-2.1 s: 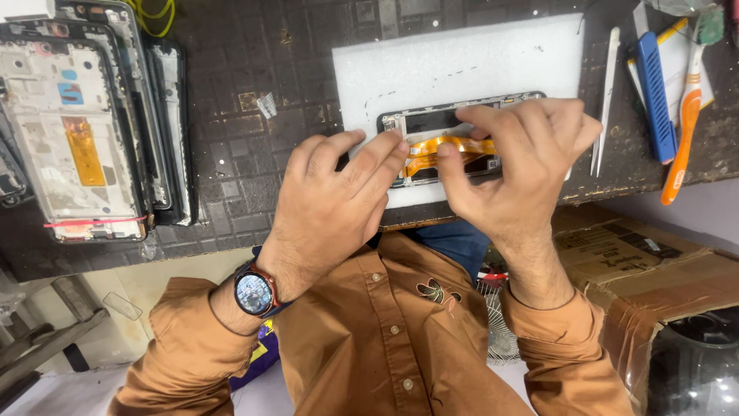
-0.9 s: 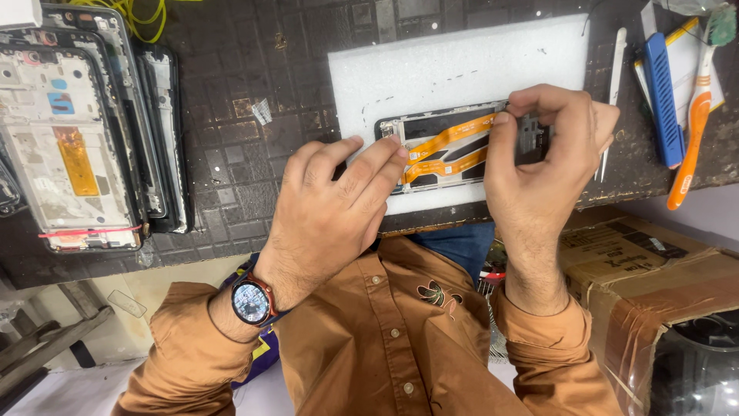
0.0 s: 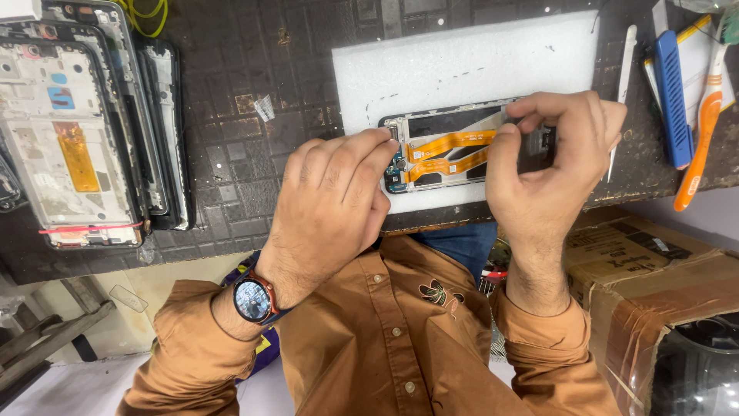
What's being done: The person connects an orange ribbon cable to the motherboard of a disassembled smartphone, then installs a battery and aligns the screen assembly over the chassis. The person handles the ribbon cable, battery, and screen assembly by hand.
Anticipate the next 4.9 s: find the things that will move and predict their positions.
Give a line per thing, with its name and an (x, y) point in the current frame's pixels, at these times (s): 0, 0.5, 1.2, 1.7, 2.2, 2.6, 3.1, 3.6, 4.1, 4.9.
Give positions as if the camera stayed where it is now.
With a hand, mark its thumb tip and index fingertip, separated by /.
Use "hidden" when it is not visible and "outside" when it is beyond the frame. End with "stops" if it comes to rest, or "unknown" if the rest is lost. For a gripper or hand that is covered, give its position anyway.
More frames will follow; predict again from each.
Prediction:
wide orange ribbon cable: (450, 141) (454, 139) (458, 140) (482, 134) (484, 137) (460, 136) (461, 137) (460, 136) (461, 135) (466, 132)
left hand: (373, 182)/(390, 142) (373, 182)/(390, 142) (378, 175)/(436, 148) (404, 175)/(467, 120) (401, 177)/(469, 123) (369, 182)/(420, 111) (367, 174)/(405, 107) (370, 174)/(407, 107) (373, 172)/(409, 109) (366, 168)/(404, 105)
right hand: (515, 129)/(515, 129) (531, 123)/(525, 125) (577, 131)/(550, 122) (531, 129)/(536, 117) (521, 141)/(524, 115) (522, 136)/(520, 123) (523, 140)/(529, 120) (530, 130)/(533, 115) (528, 127)/(535, 114) (523, 131)/(528, 126)

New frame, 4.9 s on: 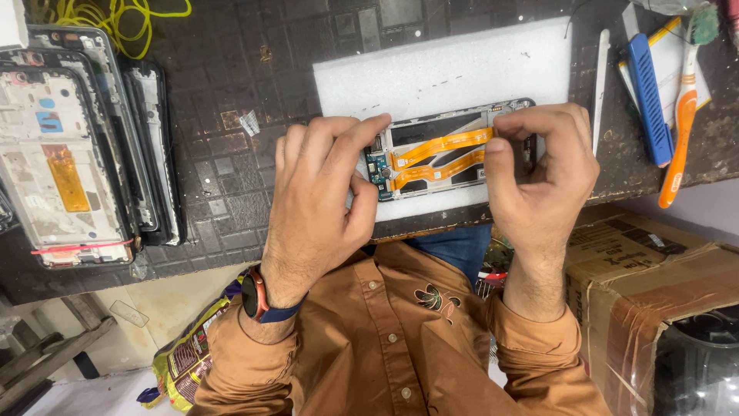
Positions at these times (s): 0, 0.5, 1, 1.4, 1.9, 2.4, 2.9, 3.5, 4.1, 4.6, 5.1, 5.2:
wide orange ribbon cable: (441, 143) (443, 143) (441, 147) (427, 156) (400, 152) (411, 147) (411, 147) (411, 147) (411, 147) (432, 151) stops
left hand: (349, 181)/(381, 120) (377, 177)/(383, 120) (379, 179)/(383, 120) (380, 182)/(383, 127) (379, 182)/(380, 128) (375, 181)/(378, 128) (368, 206)/(371, 122) (363, 204)/(358, 118) (407, 206)/(387, 120) (399, 189)/(390, 122) stops
right hand: (501, 138)/(505, 134) (486, 141)/(497, 135) (479, 141)/(492, 128) (459, 162)/(477, 140) (406, 122)/(416, 107) (470, 141)/(477, 112) (580, 204)/(596, 176) (555, 243)/(561, 219) (642, 164)/(641, 137) (439, 140)/(453, 128) (458, 132)/(483, 127) (460, 132)/(484, 129)

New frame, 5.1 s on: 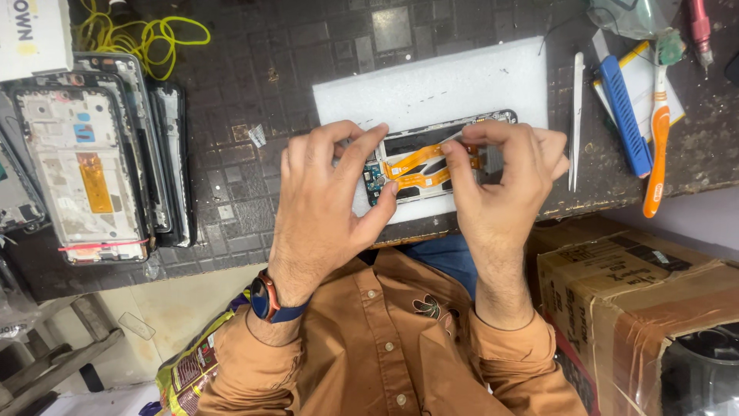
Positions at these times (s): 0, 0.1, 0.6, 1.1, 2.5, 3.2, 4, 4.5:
left hand: (389, 188)/(381, 128) (390, 189)/(381, 128) (389, 189)/(381, 129) (392, 189)/(387, 130) (379, 189)/(399, 170) (378, 188)/(395, 168) (373, 182)/(383, 154) (373, 180)/(381, 145)
right hand: (445, 143)/(467, 138) (447, 142)/(467, 139) (469, 137)/(480, 142) (481, 140)/(493, 143) (540, 145)/(541, 143) (546, 148)/(530, 149) (454, 149)/(463, 152) (461, 147)/(465, 154)

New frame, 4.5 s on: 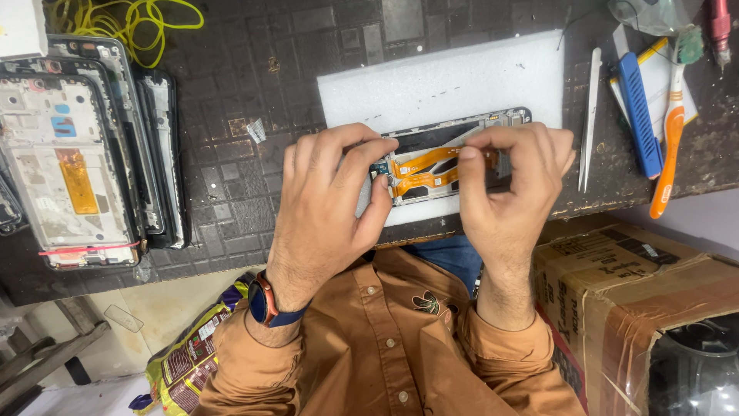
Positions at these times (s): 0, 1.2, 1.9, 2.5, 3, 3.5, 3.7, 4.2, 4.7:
wide orange ribbon cable: (436, 155) (426, 161) (431, 157) (429, 155) (419, 163) (408, 204) (409, 208) (423, 188) (424, 170)
small teal circuit board: (380, 170) (381, 171) (380, 171) (381, 173) (378, 169) (385, 179) (385, 185) stops
left hand: (378, 180)/(387, 144) (378, 184)/(388, 148) (379, 180)/(389, 147) (376, 175)/(384, 149) (375, 175)/(381, 148) (375, 171)/(378, 145) (376, 169)/(379, 150) stops
right hand: (469, 146)/(473, 153) (439, 172)/(461, 137) (427, 160)/(445, 141) (433, 162)/(436, 155) (412, 169)/(416, 165) (392, 182)/(409, 179) (392, 183)/(413, 183) (403, 167)/(417, 165) (408, 168)/(424, 163)

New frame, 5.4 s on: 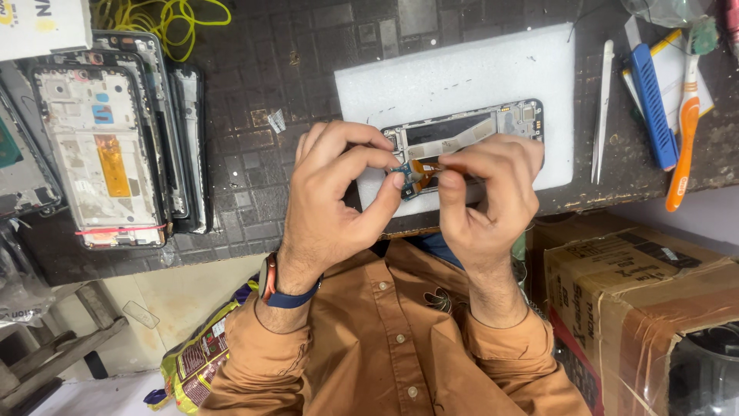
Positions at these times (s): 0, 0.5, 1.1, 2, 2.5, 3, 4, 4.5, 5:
wide orange ribbon cable: (425, 170) (429, 177) (440, 173) (460, 183) (472, 188) (459, 185) (460, 204) (458, 204) (456, 176)
narrow orange ribbon cable: hidden hidden (423, 183) (441, 183) (416, 190) hidden hidden hidden (447, 189)
small teal circuit board: (403, 176) (403, 174) (401, 173) (397, 165) (400, 171) (402, 173) (406, 185) (397, 189) (381, 181)
left hand: (394, 176)/(389, 167) (401, 182)/(396, 173) (399, 179)/(386, 177) (397, 174)/(397, 161) (399, 178)/(399, 165) (403, 181)/(403, 167) (410, 190)/(406, 179) (411, 194)/(402, 185) (400, 182)/(389, 175)
right hand: (436, 166)/(451, 160) (404, 171)/(424, 167) (413, 185)/(435, 192) (472, 181)/(469, 180) (433, 177)/(437, 160) (422, 182)/(427, 167) (421, 188)/(429, 175) (414, 199)/(420, 170) (493, 164)/(503, 146)

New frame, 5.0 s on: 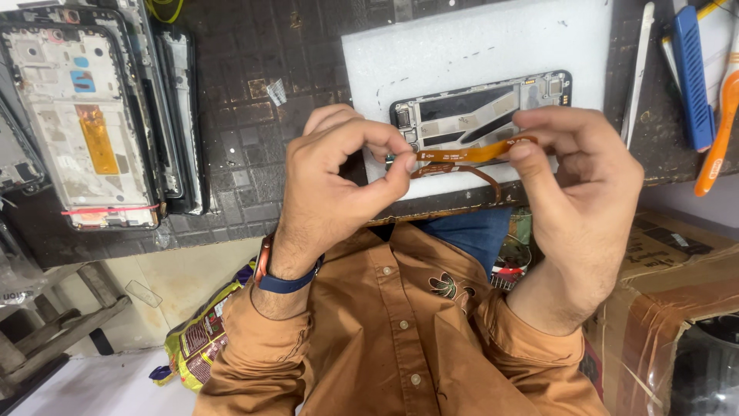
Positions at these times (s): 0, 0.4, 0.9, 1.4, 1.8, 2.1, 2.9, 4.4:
wide orange ribbon cable: (471, 154) (469, 155) (471, 151) (474, 150) (477, 129) (474, 120) (471, 115) hidden
narrow orange ribbon cable: (462, 168) (462, 165) (463, 162) (464, 163) (465, 153) (465, 145) (460, 133) hidden
small teal circuit board: (390, 158) (387, 154) (387, 154) (389, 157) (395, 149) (392, 146) (378, 142) hidden
left hand: (410, 160)/(399, 152) (404, 155)/(395, 150) (402, 154)/(391, 149) (405, 155)/(394, 153) (409, 146)/(402, 141) (408, 145)/(399, 137) (396, 137)/(387, 128) (403, 156)/(392, 145)
right hand: (513, 141)/(525, 121) (523, 143)/(524, 135) (519, 153)/(522, 126) (521, 150)/(529, 120) (531, 121)/(535, 98) (524, 107)/(531, 81) (632, 140)/(631, 113) (406, 176)/(420, 161)

